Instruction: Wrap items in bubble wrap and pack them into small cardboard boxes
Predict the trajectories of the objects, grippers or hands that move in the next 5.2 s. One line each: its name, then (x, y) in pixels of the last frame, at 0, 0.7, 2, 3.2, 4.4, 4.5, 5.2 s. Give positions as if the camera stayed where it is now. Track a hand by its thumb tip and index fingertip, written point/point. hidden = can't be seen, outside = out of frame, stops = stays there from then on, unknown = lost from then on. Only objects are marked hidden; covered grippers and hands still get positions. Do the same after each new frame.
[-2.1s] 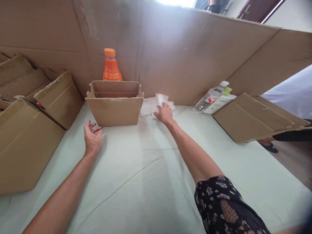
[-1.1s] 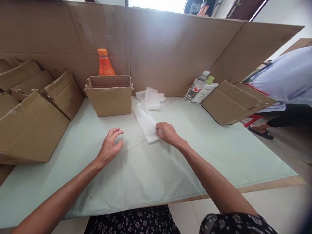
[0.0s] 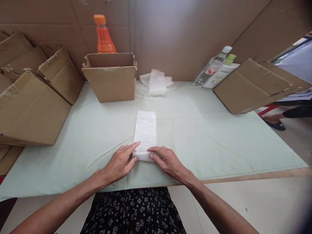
small cardboard box with red snack packets: (112, 79) (112, 79) (112, 79) (115, 129) (124, 129) (124, 129) (85, 84)
bubble wrap strip: (145, 135) (146, 139) (146, 145) (182, 103) (125, 137) stops
left hand: (136, 155)/(141, 141) (135, 149)/(139, 138) (132, 138)/(131, 121) (81, 142)/(88, 142) (97, 142)/(90, 131) (101, 142)/(97, 134) (100, 119)/(88, 106)
right hand: (152, 152)/(146, 149) (155, 153)/(151, 146) (150, 143)/(147, 144) (175, 107)/(170, 100) (161, 148)/(162, 142) (152, 153)/(153, 148) (105, 102)/(105, 90)

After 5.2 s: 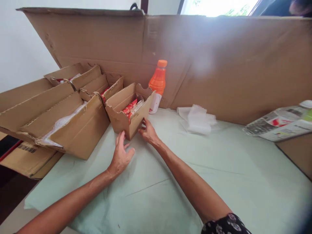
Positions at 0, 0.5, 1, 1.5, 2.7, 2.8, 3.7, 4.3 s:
small cardboard box with red snack packets: (131, 112) (123, 99) (129, 104) stops
long cardboard box with white carton: (300, 155) (300, 155) (300, 155) (300, 155) outside (281, 219) (162, 119) (171, 122)
bubble wrap strip: (199, 120) (199, 120) (199, 120) (199, 120) (199, 120) (199, 120) (199, 120) (220, 180)
left hand: (134, 148)/(125, 131) (134, 134)/(127, 120) (133, 135)/(126, 122) (136, 139)/(136, 133) (188, 202)/(189, 175) (197, 213)/(197, 180) (151, 134)/(142, 127) (150, 139)/(141, 127)
right hand: (139, 129)/(141, 116) (133, 123)/(135, 109) (138, 143)/(137, 136) (252, 164)/(250, 156) unknown

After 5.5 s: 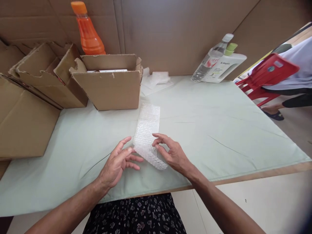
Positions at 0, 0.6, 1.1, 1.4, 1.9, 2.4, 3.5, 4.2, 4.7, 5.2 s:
long cardboard box with white carton: (111, 84) (111, 84) (111, 84) (111, 84) (111, 84) (111, 84) (111, 84) (113, 111) (104, 117) (90, 116)
bubble wrap strip: (148, 136) (145, 138) (146, 129) (145, 126) (146, 134) (145, 142) (146, 150) (210, 109) (170, 112) (138, 114)
left hand: (134, 146)/(131, 137) (136, 162)/(139, 152) (131, 154)/(138, 144) (134, 149)/(142, 146) (138, 146)/(142, 140) (137, 150)/(141, 144) (134, 140)/(138, 122) (90, 127)/(98, 127) (90, 138)/(99, 137) (87, 138)/(98, 137)
right hand: (158, 147)/(151, 138) (157, 181)/(149, 157) (152, 138)/(150, 129) (149, 152)/(147, 143) (152, 160)/(149, 154) (151, 161)/(148, 154) (153, 151)/(148, 148) (206, 122)/(203, 111) unknown

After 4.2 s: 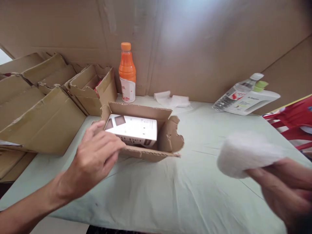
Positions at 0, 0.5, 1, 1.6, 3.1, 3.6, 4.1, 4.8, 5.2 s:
long cardboard box with white carton: (139, 133) (131, 140) (121, 138) (133, 143) (66, 123) stops
bubble wrap strip: (246, 155) (206, 147) (178, 141) hidden (155, 96) stops
left hand: (116, 144)/(124, 147) (115, 156)/(124, 158) (113, 156)/(123, 158) (119, 163)/(130, 164) (84, 166)/(70, 152) (131, 173)/(135, 161) (139, 173)/(145, 166) (124, 150)/(126, 149) (124, 149)/(126, 149)

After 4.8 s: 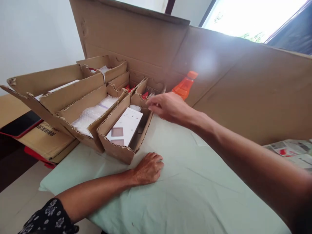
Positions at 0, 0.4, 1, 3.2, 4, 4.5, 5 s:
bubble wrap strip: (158, 100) (158, 100) (158, 100) (149, 82) (207, 131) stops
left hand: (158, 170)/(160, 171) (158, 169)/(159, 170) (161, 184)/(171, 188) (163, 87)/(162, 85) (146, 83)/(145, 81) (129, 92)/(129, 88) unknown
right hand: (154, 108)/(152, 111) (137, 105)/(135, 106) (203, 129)/(205, 132) (190, 139)/(187, 137) unknown

